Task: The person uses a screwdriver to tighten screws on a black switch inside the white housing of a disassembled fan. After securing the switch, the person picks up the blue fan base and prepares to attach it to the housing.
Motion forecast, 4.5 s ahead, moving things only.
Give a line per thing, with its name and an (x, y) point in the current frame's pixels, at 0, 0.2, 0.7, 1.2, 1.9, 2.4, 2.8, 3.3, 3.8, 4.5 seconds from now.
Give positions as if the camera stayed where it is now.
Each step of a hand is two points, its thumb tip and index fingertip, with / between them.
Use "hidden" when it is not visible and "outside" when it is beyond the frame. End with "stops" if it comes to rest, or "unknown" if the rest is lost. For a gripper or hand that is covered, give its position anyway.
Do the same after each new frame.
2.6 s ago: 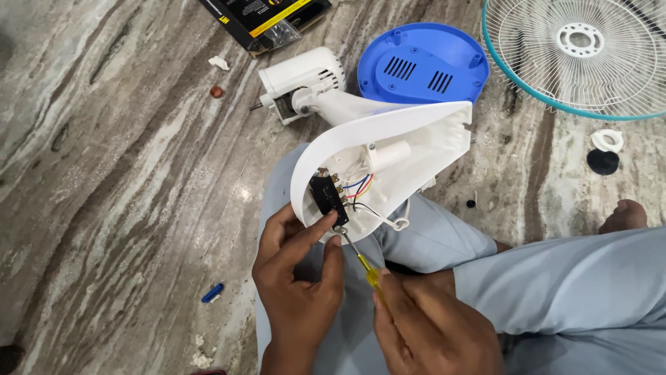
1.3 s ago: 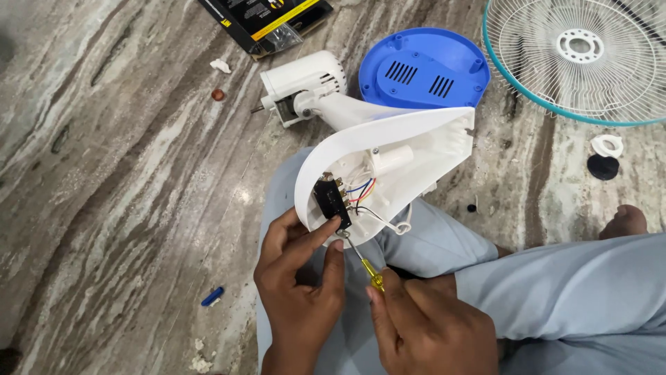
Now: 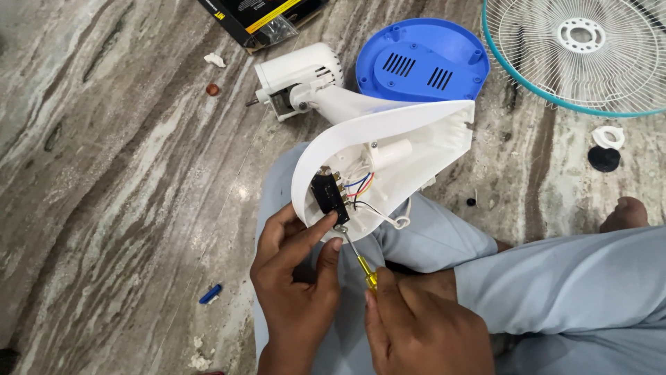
yellow screwdriver: (369, 275) (371, 274) (369, 273) (385, 276) (368, 273) (382, 271) (385, 268) (371, 270) (374, 267) (379, 267)
right hand: (373, 295)/(382, 271) (373, 297)/(383, 274) (379, 285)/(375, 277) (389, 290)/(393, 263) (373, 302)/(380, 268) (395, 270)/(382, 265) (387, 279)/(392, 253) (378, 296)/(382, 262) (385, 276)/(363, 277) (381, 285)/(385, 257)

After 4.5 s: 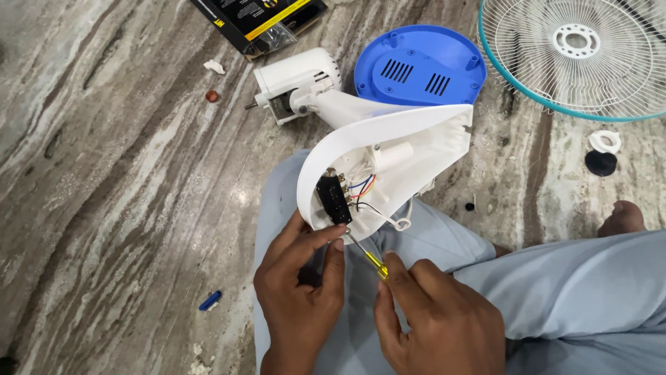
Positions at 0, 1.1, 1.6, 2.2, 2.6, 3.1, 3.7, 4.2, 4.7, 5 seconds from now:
left hand: (339, 242)/(339, 225) (337, 245)/(335, 250) (338, 238)/(302, 234) (334, 242)/(299, 191) (336, 242)/(302, 193) (336, 241)/(301, 190) (339, 240)/(301, 193) stops
right hand: (384, 288)/(388, 260) (372, 279)/(367, 263) (381, 284)/(388, 260) (377, 287)/(381, 263) (373, 283)/(376, 266) (384, 263)/(367, 273) (400, 271)/(400, 266) (391, 280)/(394, 259) stops

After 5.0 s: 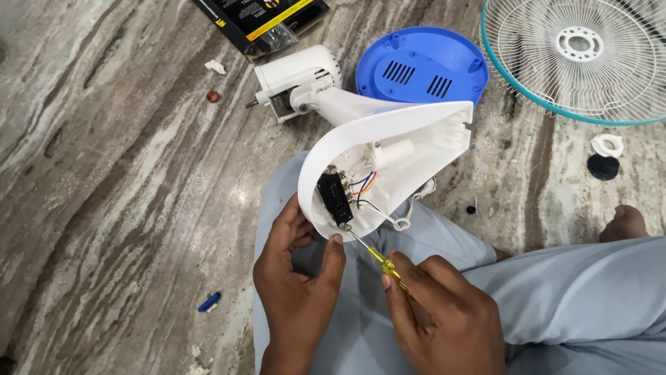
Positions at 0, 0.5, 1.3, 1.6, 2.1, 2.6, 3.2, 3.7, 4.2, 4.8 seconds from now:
yellow screwdriver: (387, 266) (375, 271) (375, 273) (388, 263) (377, 269) (376, 268) (375, 272) (389, 264) (383, 262) (378, 261)
right hand: (389, 281)/(394, 254) (378, 290)/(381, 260) (390, 265)/(365, 284) (386, 271)/(381, 263) (378, 283)/(382, 254) (374, 276)/(377, 262) (387, 267)/(364, 273) (401, 280)/(385, 258) (388, 282)/(390, 253) (382, 275)/(386, 282)

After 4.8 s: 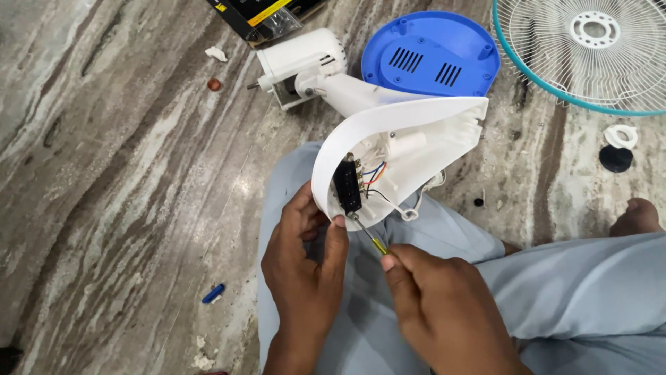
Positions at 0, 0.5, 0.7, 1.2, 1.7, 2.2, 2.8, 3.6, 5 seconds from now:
yellow screwdriver: (386, 253) (395, 253) (397, 260) (386, 254) (389, 255) (401, 257) (397, 257) (386, 252) (392, 255)
right hand: (391, 268)/(394, 274) (399, 260)/(396, 265) (395, 269)/(399, 251) (388, 272)/(393, 251) (393, 256)/(394, 264) (396, 267)/(399, 248) (394, 266)/(399, 251) (387, 259)/(397, 283) (394, 274)/(388, 243)

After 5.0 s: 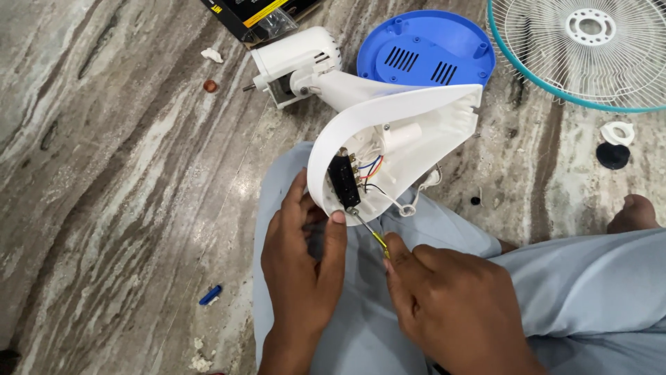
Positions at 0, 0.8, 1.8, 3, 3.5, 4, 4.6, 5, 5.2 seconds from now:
yellow screwdriver: (387, 251) (388, 251) (389, 245) (400, 249) (408, 248) (409, 250) (386, 242) stops
left hand: (337, 215)/(303, 172) (339, 197)/(327, 178) (338, 199)/(328, 178) (339, 205)/(322, 172) (353, 219)/(320, 169) stops
right hand: (390, 270)/(383, 238) (389, 264)/(388, 241) (401, 239)/(379, 253) (425, 266)/(405, 245) (421, 267)/(410, 239) (419, 268)/(410, 237) (401, 278)/(388, 247) (398, 280)/(387, 257) (399, 280)/(388, 255)

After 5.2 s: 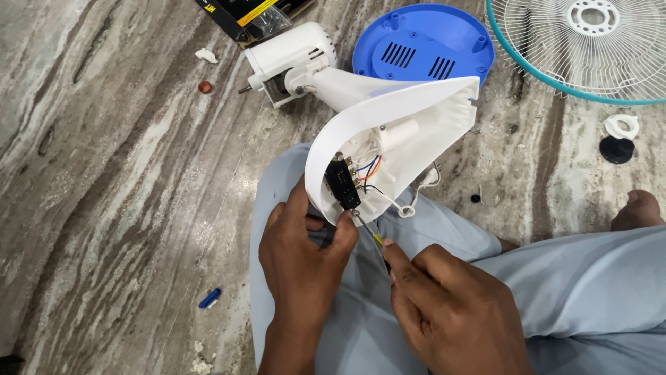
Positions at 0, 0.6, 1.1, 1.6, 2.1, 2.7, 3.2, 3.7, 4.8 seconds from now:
yellow screwdriver: (383, 244) (384, 244) (385, 247) (384, 247) (373, 243) (380, 255) (392, 250) (400, 256) (392, 251)
right hand: (397, 281)/(385, 256) (397, 281)/(385, 252) (398, 282)/(389, 248) (398, 279)/(389, 248) (376, 284)/(376, 246) (381, 252)/(380, 235) (391, 251)/(382, 239) (399, 270)/(404, 241) (392, 271)/(399, 243)

